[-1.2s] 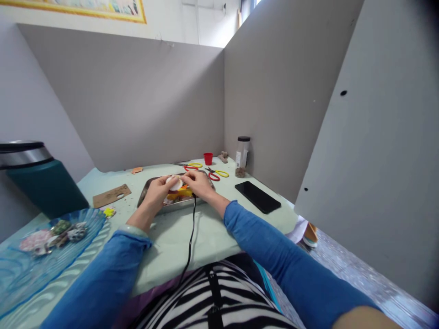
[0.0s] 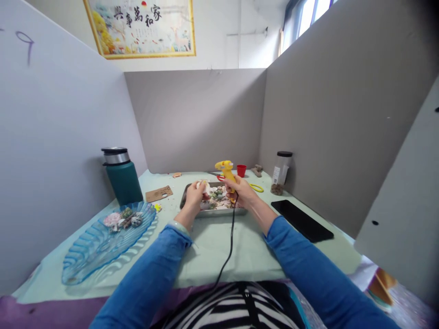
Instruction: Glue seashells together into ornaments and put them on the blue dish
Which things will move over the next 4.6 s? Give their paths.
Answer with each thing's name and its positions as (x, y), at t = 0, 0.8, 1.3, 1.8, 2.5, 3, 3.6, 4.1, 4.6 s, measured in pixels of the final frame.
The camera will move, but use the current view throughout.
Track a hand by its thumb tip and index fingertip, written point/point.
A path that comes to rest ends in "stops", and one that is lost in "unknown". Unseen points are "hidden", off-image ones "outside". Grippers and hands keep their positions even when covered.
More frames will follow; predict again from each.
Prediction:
yellow hot glue gun: (227, 170) (221, 183) stops
right hand: (223, 181)/(226, 181) (215, 192)/(216, 192) stops

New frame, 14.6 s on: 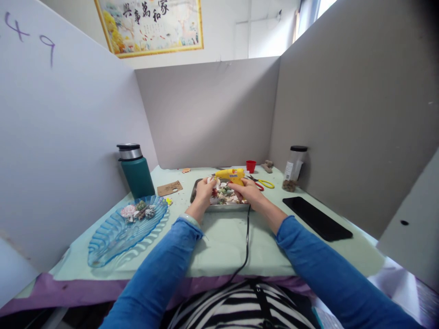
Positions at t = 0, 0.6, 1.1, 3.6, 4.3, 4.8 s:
yellow hot glue gun: (233, 175) (234, 174) (234, 175) hidden (229, 184) (226, 197)

